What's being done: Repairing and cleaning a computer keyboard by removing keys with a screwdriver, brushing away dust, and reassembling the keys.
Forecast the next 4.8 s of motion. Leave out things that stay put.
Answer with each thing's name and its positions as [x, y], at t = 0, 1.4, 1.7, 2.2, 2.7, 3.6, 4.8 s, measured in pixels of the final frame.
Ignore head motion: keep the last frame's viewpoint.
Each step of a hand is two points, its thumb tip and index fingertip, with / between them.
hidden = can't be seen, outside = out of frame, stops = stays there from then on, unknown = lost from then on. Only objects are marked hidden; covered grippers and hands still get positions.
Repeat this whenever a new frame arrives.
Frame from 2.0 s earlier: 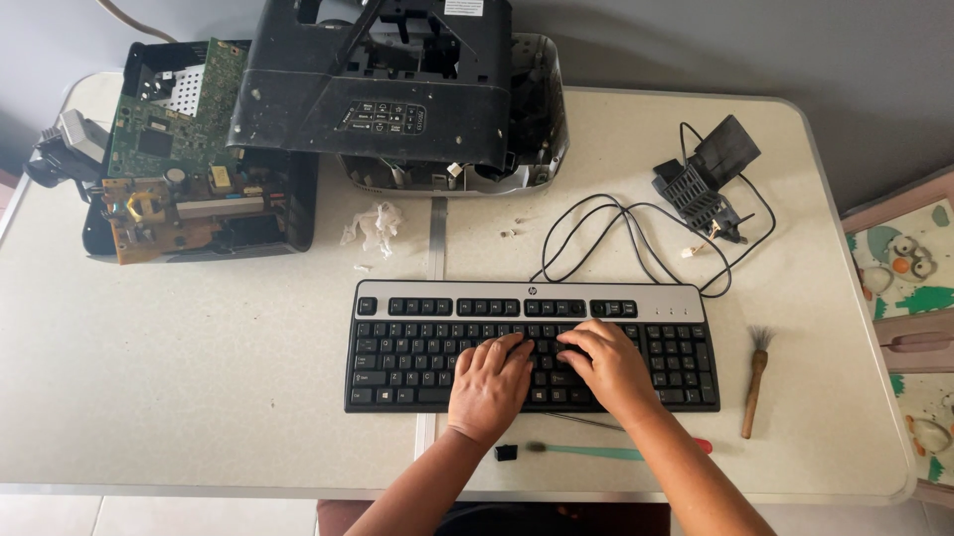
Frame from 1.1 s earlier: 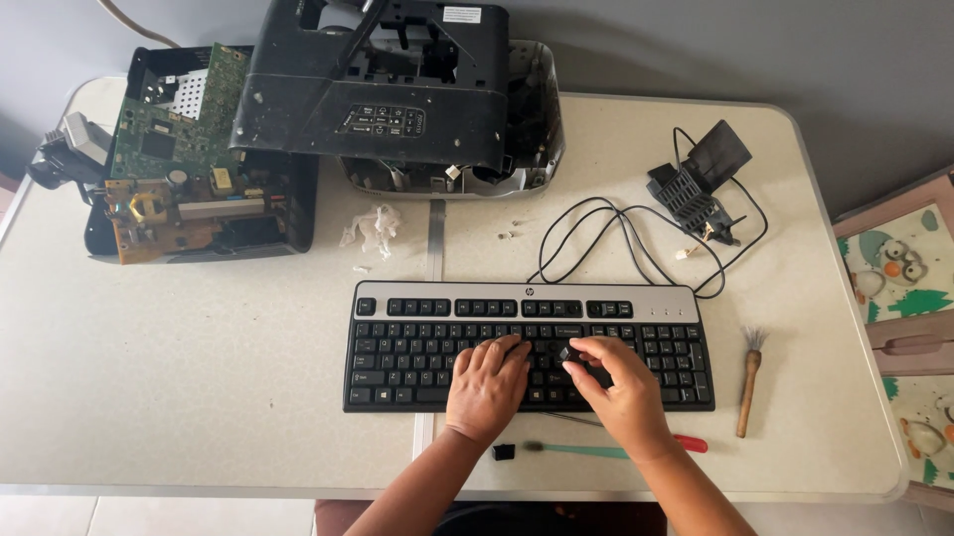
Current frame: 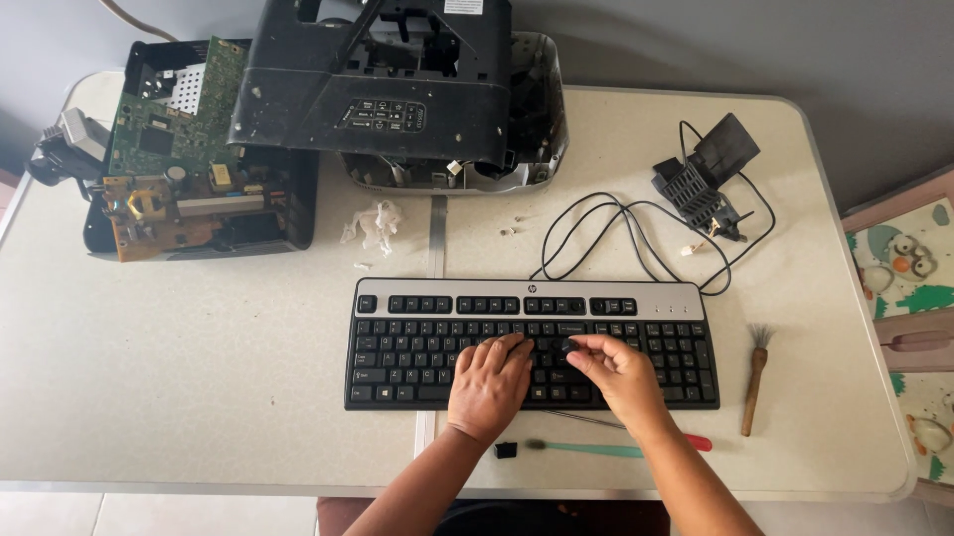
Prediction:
small black keycap: [569, 345] [597, 391] [584, 397] [588, 410] [585, 425] [565, 344] [553, 340]
left hand: [528, 360]/[532, 341] [527, 362]/[531, 345] [582, 407]/[584, 377] [578, 420]/[578, 403] [574, 431]/[578, 406] [534, 362]/[534, 335] [532, 363]/[536, 340]
right hand: [570, 358]/[570, 340] [602, 408]/[597, 376] [593, 418]/[583, 389] [603, 431]/[608, 393] [595, 446]/[601, 411] [573, 351]/[567, 332] [560, 349]/[559, 332]

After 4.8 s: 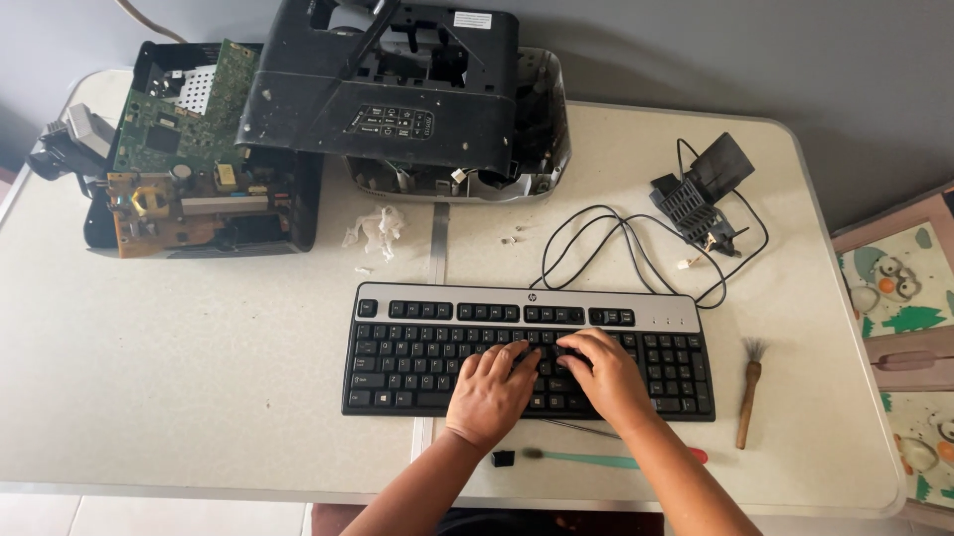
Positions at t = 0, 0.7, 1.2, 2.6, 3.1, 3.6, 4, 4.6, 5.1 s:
wider black keycap: [502, 459] [502, 459] [502, 459] [502, 459] [503, 462] [549, 438] [557, 441] [556, 432] [567, 426]
left hand: [534, 373]/[538, 350] [533, 373]/[537, 352] [534, 372]/[538, 351] [541, 380]/[553, 352] [536, 378]/[549, 352] [514, 432]/[521, 410] [543, 450]/[545, 444] [545, 448]/[548, 431] [545, 448]/[549, 429]
right hand: [561, 359]/[560, 343] [572, 353]/[566, 339] [563, 357]/[559, 344] [581, 384]/[560, 348] [500, 477]/[499, 451] [544, 455]/[555, 419] [559, 451]/[568, 430] [562, 452]/[561, 418] [583, 431]/[563, 400]

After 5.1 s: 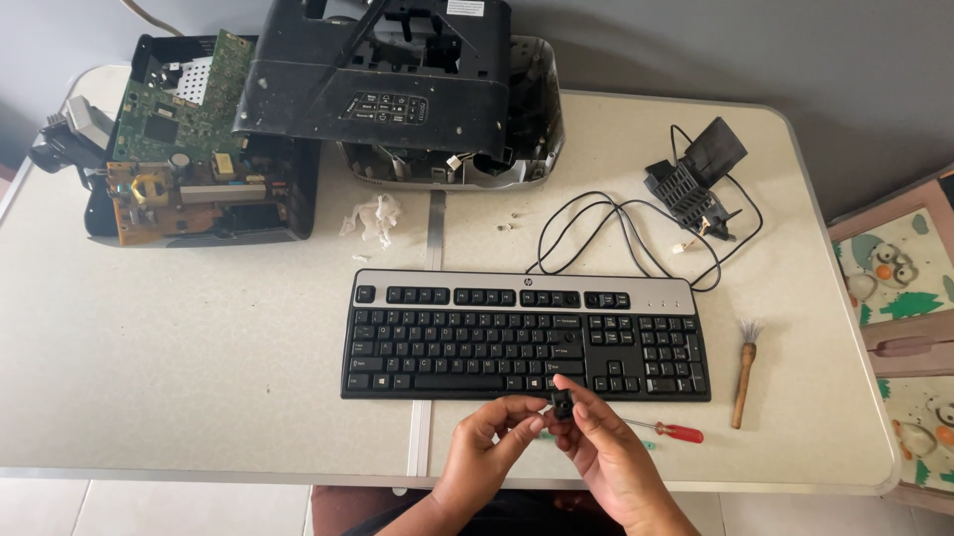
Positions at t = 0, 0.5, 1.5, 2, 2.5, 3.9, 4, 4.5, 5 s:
wider black keycap: [562, 404] [562, 401] [570, 334] hidden hidden hidden hidden hidden hidden
left hand: [539, 422]/[544, 405] [541, 424]/[548, 401] [552, 350]/[558, 328] [555, 364]/[570, 331] [556, 365]/[569, 333] [354, 354]/[335, 328] [358, 357]/[349, 335] [369, 362]/[362, 337] [370, 363]/[369, 348]
right hand: [577, 407]/[558, 378] [577, 403]/[554, 381] [576, 342]/[573, 325] [603, 364]/[577, 327] [590, 370]/[576, 332] [600, 374]/[584, 336] [601, 374]/[585, 333] [610, 373]/[592, 335] [623, 403]/[617, 387]

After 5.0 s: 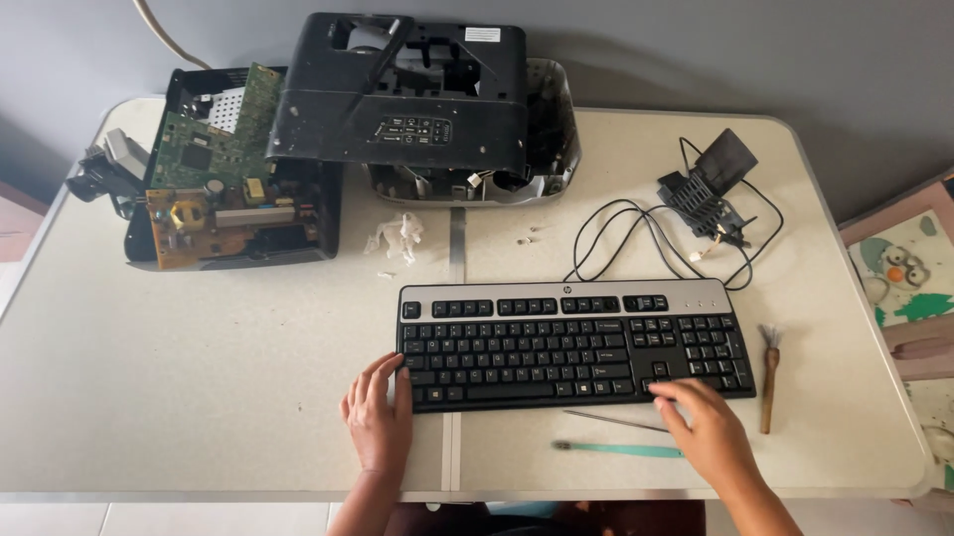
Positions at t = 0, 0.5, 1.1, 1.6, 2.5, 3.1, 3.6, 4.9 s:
red-handled screwdriver: [641, 426] [631, 417] [517, 356] [520, 325] [487, 303] [499, 307] [512, 333] [525, 360]
right hand: [660, 404]/[652, 389] [644, 425]/[647, 425] [513, 363]/[496, 372] [463, 363]/[465, 361] [445, 337]/[452, 350] [466, 330]/[479, 331] [466, 346]/[484, 343] [477, 368]/[489, 368]

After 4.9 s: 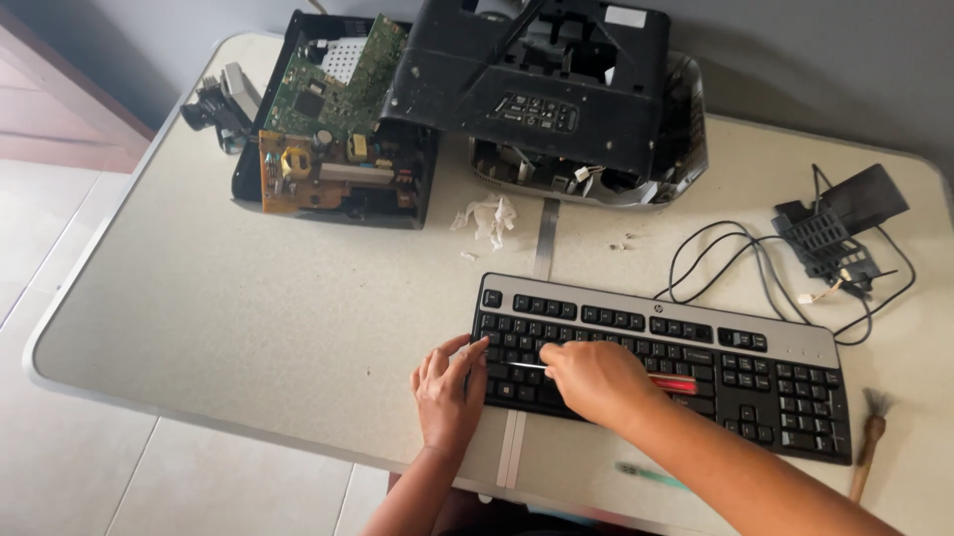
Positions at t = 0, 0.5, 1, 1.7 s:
right hand: [553, 373]/[566, 375] [589, 378]/[563, 368] [556, 372]/[547, 379] [557, 390]/[548, 390]

